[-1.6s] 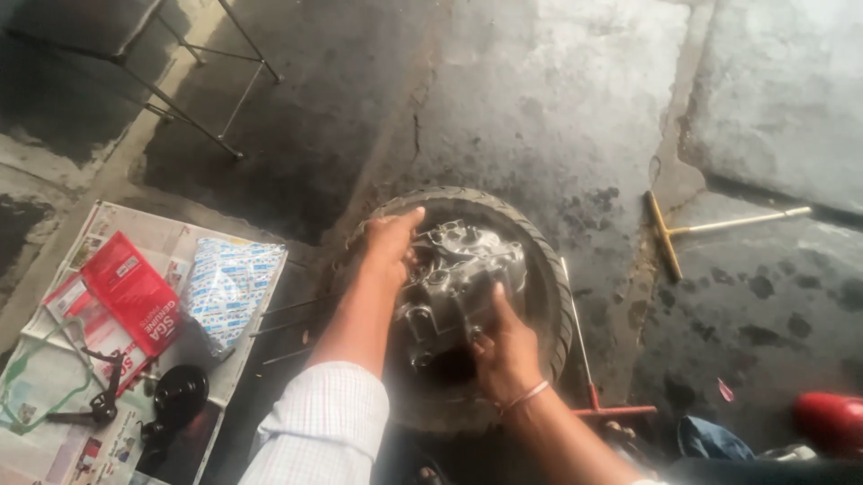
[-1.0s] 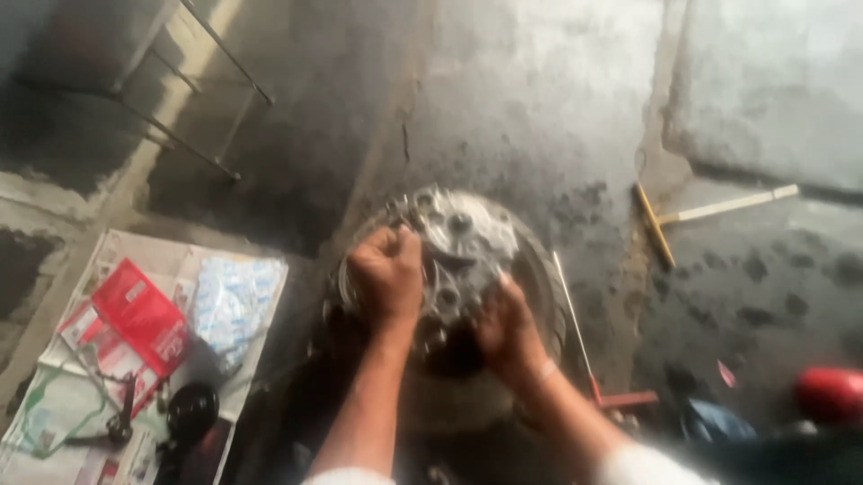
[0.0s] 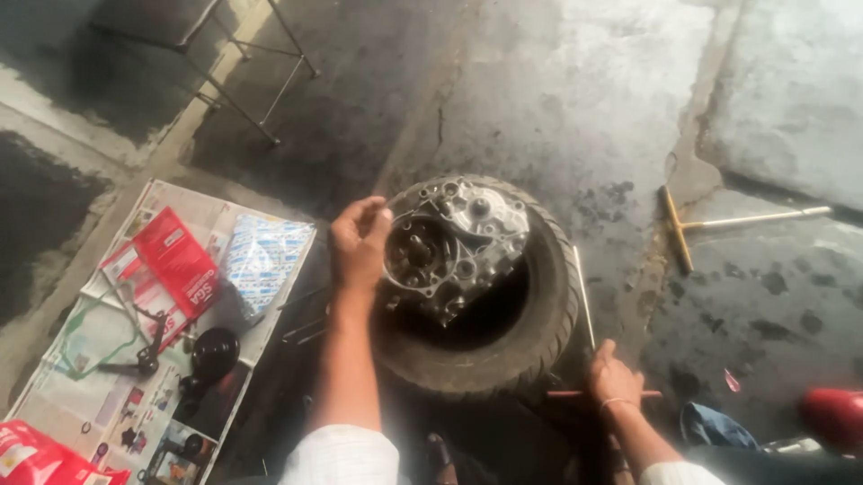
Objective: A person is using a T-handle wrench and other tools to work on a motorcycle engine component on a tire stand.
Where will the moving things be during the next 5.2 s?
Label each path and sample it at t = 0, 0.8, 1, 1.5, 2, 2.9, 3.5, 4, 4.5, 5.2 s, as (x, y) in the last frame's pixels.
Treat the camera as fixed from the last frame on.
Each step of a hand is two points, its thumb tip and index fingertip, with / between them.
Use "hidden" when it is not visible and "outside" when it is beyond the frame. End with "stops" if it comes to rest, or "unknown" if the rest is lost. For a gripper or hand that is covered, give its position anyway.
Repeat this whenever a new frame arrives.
silver engine crankcase with long studs: (452, 247) (452, 247) (452, 247) (452, 247) (452, 247) (406, 264) (415, 289) (390, 299) stops
red T-handle wrench: (591, 330) (587, 212) (481, 217) (455, 209) (438, 232) (493, 223) (514, 260) (539, 269) (504, 244) (377, 307)
left hand: (388, 213)/(386, 202) (461, 237)/(451, 203) (524, 233)/(531, 215) (516, 218)/(524, 222) (339, 325)/(286, 265) (343, 322)/(305, 301) (365, 291)/(341, 273) (405, 268)/(380, 244) (422, 280)/(404, 223) (478, 263)/(482, 263)
right hand: (602, 358)/(608, 358) (653, 157)/(636, 163) (546, 136)/(550, 162) (533, 151)/(513, 162) (483, 179)/(546, 156) (518, 164)/(568, 162) (544, 198)/(585, 206) (575, 191)/(583, 197) (567, 186)/(591, 188) (470, 213)/(451, 222)

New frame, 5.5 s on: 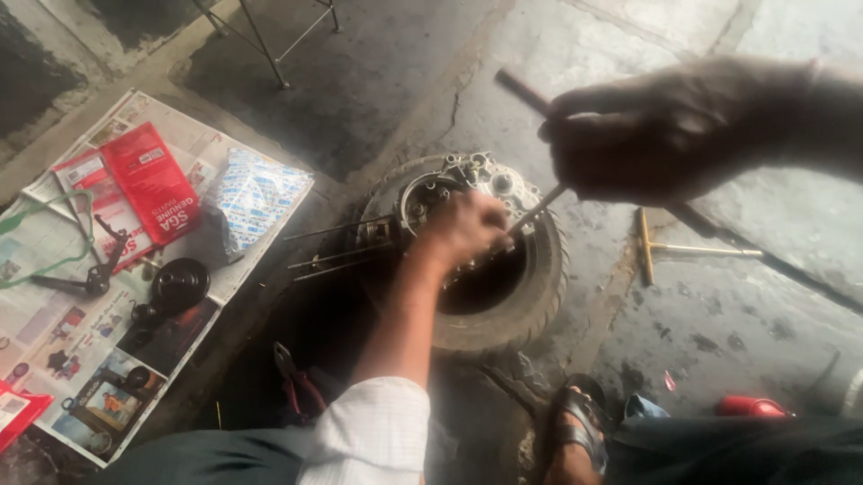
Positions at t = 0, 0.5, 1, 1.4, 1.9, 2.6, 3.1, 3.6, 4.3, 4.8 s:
silver engine crankcase with long studs: (442, 205) (463, 207) (471, 208) (471, 215) (470, 208) (472, 209) (473, 206) (471, 205) (462, 202) (462, 202)
red T-handle wrench: (550, 198) (550, 203) (558, 212) (564, 226) (569, 230) (571, 229) (575, 223) (556, 225) (509, 209) (504, 192)
left hand: (514, 232)/(513, 228) (347, 261)/(338, 224) (347, 242)/(346, 228) (347, 239)/(348, 231) (346, 230)/(346, 225) (348, 230)/(348, 222) (352, 231)/(351, 223) (355, 232)/(351, 220) (464, 250)/(472, 237) (467, 247)/(473, 239)
right hand: (575, 162)/(576, 170) (576, 188)/(611, 179) (589, 184)/(615, 196) (592, 199)/(623, 219) (612, 189)/(630, 225) (605, 199)/(628, 229) (609, 195)/(632, 221) (594, 202)/(614, 194) (542, 163)/(547, 185) (528, 147)/(527, 165)

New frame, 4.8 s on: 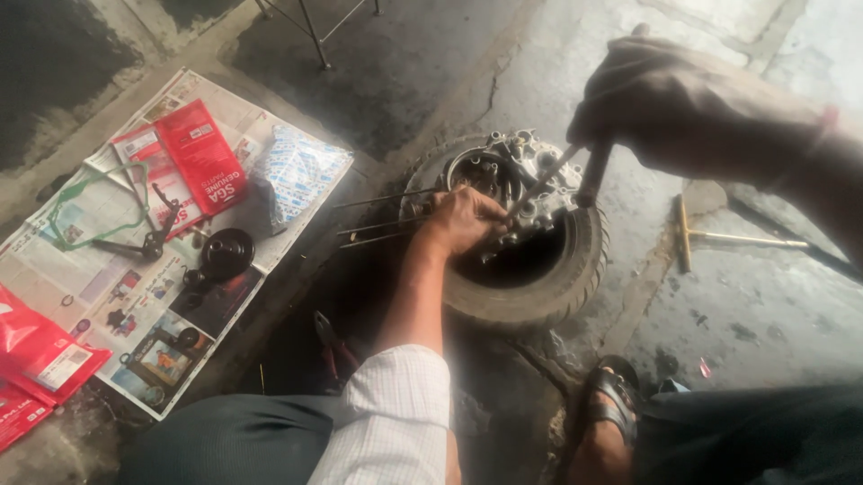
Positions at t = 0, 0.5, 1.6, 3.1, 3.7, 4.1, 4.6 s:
red T-handle wrench: (556, 167) (538, 174) (537, 200) (611, 157) (590, 167) (588, 162) (596, 168)
left hand: (507, 229)/(514, 222) (507, 234)/(510, 224) (376, 208)/(376, 204) (552, 203)/(559, 207) (537, 191)/(541, 197) (397, 249)/(368, 194) (392, 225)/(379, 206)
right hand: (582, 121)/(580, 140) (561, 139)/(543, 144) (549, 151)/(589, 172) (638, 131)/(629, 137) (611, 155)/(609, 122) (603, 123)/(622, 95) (641, 91)/(660, 119)

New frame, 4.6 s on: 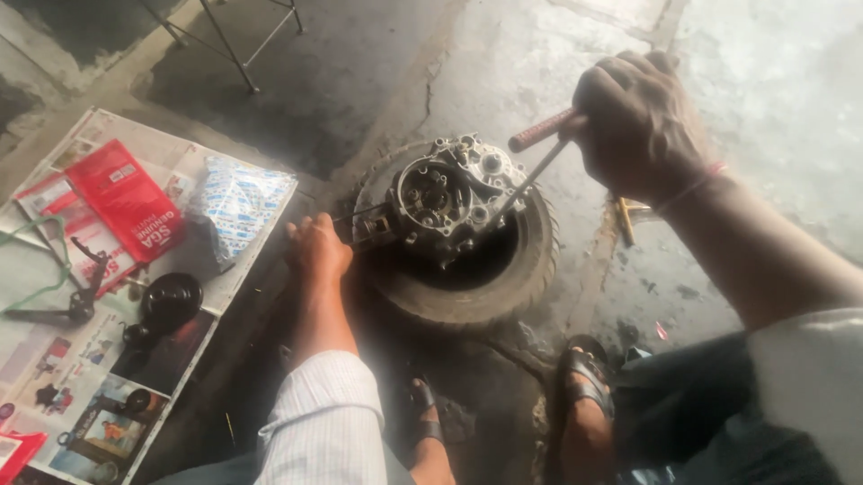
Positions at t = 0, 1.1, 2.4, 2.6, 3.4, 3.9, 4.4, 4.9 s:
silver engine crankcase with long studs: (450, 197) (426, 178) (426, 178) (426, 178) (429, 194) (429, 189) (429, 183) (420, 192)
red T-handle wrench: (539, 168) (508, 160) (568, 105) (571, 104) (550, 116) (553, 133) (558, 136) (606, 93)
left hand: (345, 245)/(327, 228) (467, 204)/(465, 163) (522, 155)/(528, 169) (520, 154)/(527, 169) (332, 217)/(303, 217) (325, 201)/(309, 223) (328, 206)/(312, 222) (366, 165)/(337, 151)
right hand: (569, 93)/(590, 118) (529, 115)/(548, 124) (593, 87)/(590, 86) (601, 88)/(598, 83) (571, 52)/(606, 80) (603, 58)/(611, 99) (592, 88)/(619, 107) (639, 62)/(639, 76)

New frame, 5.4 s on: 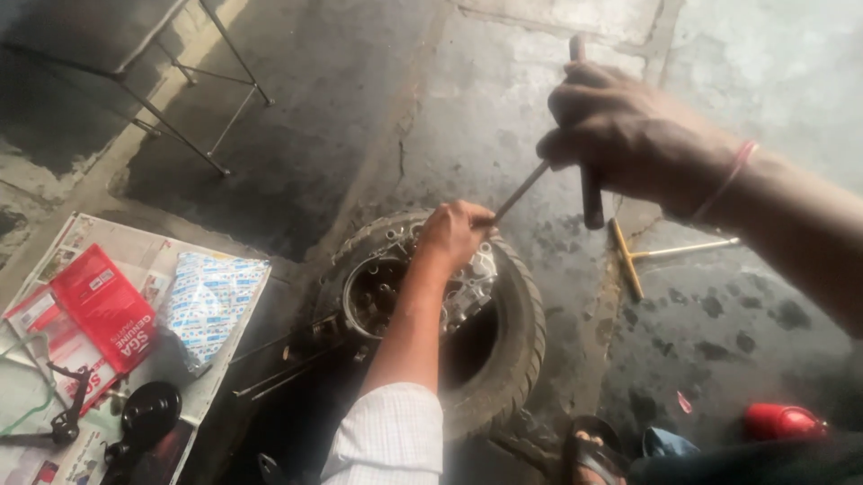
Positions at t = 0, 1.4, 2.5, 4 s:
silver engine crankcase with long studs: (405, 283) (426, 280) stops
red T-handle wrench: (534, 176) (503, 198) (489, 158) (452, 158)
left hand: (495, 225)/(496, 219) (271, 306)/(274, 329) (270, 307)/(275, 326) (259, 305)/(269, 329)
right hand: (545, 153)/(558, 163) (511, 159)/(557, 166) (511, 123)/(512, 135) (463, 94)/(496, 116)

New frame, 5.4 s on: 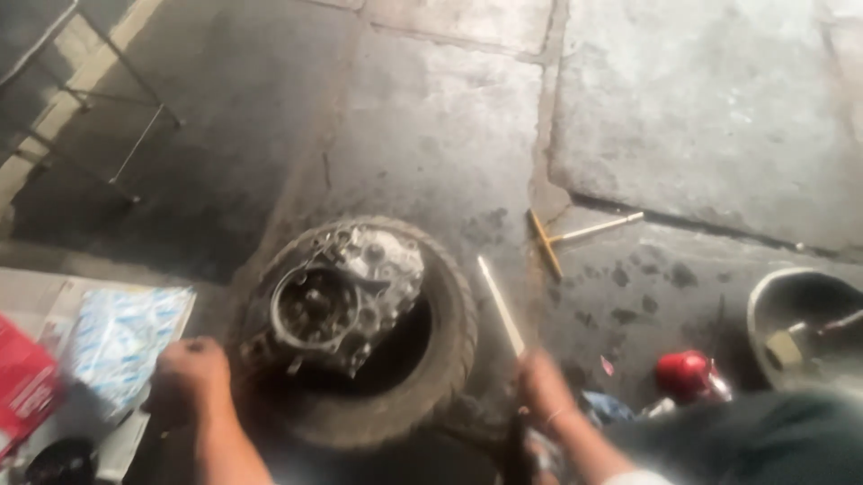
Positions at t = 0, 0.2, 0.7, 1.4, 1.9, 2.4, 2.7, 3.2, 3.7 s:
red T-handle wrench: (512, 331) (501, 376) stops
yellow T-handle wrench: (580, 233) (580, 233) (584, 216) (415, 136) (343, 170) (344, 175) (309, 180) (337, 170) (340, 162)
left hand: (202, 340)/(201, 347) (197, 338)/(200, 347) (184, 331)/(183, 339) (362, 195)/(364, 173) (359, 197)/(370, 196) (359, 198)/(372, 201) (354, 197)/(365, 199) (242, 304)/(221, 314) (252, 334)/(239, 356)
right hand: (527, 359)/(521, 362) (503, 355)/(509, 337) (548, 223)/(556, 226) (462, 93)/(451, 104) (375, 125)/(370, 137) (376, 134)/(370, 144) (370, 159)/(352, 136) (353, 124)/(347, 111) (337, 100)/(373, 105)

